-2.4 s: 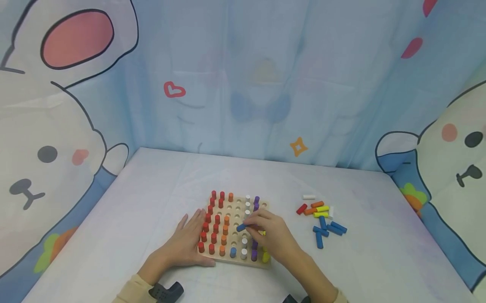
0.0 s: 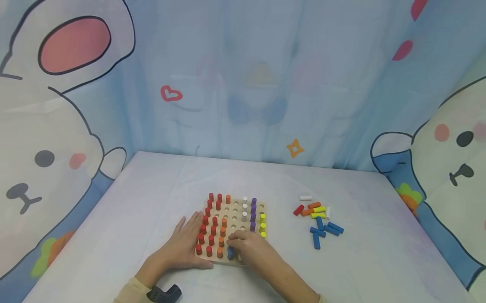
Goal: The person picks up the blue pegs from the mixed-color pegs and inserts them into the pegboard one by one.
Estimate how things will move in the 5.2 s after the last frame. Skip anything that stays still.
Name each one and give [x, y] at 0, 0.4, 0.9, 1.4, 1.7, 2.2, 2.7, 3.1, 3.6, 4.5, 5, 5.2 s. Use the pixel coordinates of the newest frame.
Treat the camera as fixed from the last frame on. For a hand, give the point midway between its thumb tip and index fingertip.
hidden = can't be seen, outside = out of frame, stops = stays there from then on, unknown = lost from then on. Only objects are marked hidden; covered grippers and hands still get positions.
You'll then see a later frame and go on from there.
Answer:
right hand: [243, 245] [246, 234] [273, 210] [312, 193] [328, 202] [335, 220] [335, 225] [331, 229] [329, 227] [329, 231] stops

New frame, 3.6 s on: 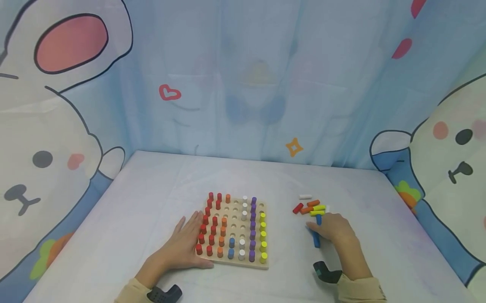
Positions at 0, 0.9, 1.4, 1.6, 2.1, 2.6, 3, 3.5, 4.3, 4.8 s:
blue wooden peg: hidden hidden hidden hidden hidden [323, 228] [318, 218] [308, 211] [297, 202] [292, 203]
right hand: [329, 225] [329, 229] [328, 231] [329, 231] [331, 232] [330, 230] [325, 218] [317, 210] [305, 200] [299, 202]

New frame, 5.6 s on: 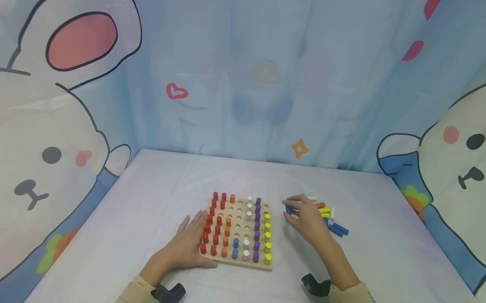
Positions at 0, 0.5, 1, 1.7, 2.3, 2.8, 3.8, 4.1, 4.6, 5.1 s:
blue wooden peg: [289, 208] [283, 205] [275, 208] [268, 211] [260, 215] [250, 222] [240, 234] stops
right hand: [296, 207] [293, 205] [289, 208] [283, 211] [274, 215] [265, 222] [254, 232] stops

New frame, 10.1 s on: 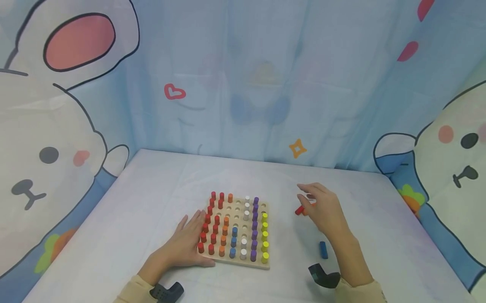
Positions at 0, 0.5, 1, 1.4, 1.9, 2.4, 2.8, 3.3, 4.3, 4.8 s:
blue wooden peg: [323, 250] [323, 250] [323, 250] [323, 250] [323, 250] [324, 249] [322, 249] [320, 248] [316, 238] [315, 238]
right hand: [310, 191] [336, 201] [344, 211] [334, 224] [331, 235] [332, 241] [330, 243] [328, 242] [324, 238] [324, 238]

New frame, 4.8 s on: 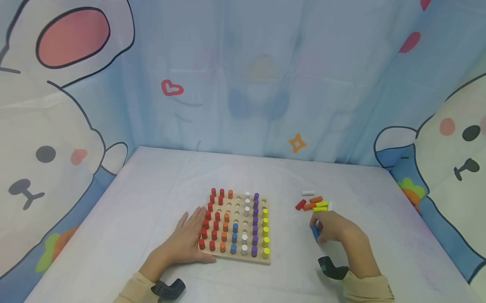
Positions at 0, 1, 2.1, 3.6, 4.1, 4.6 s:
blue wooden peg: [316, 233] [307, 226] [304, 223] [287, 209] [281, 207] [277, 208]
right hand: [324, 233] [315, 225] [311, 224] [296, 208] [289, 208] [288, 208]

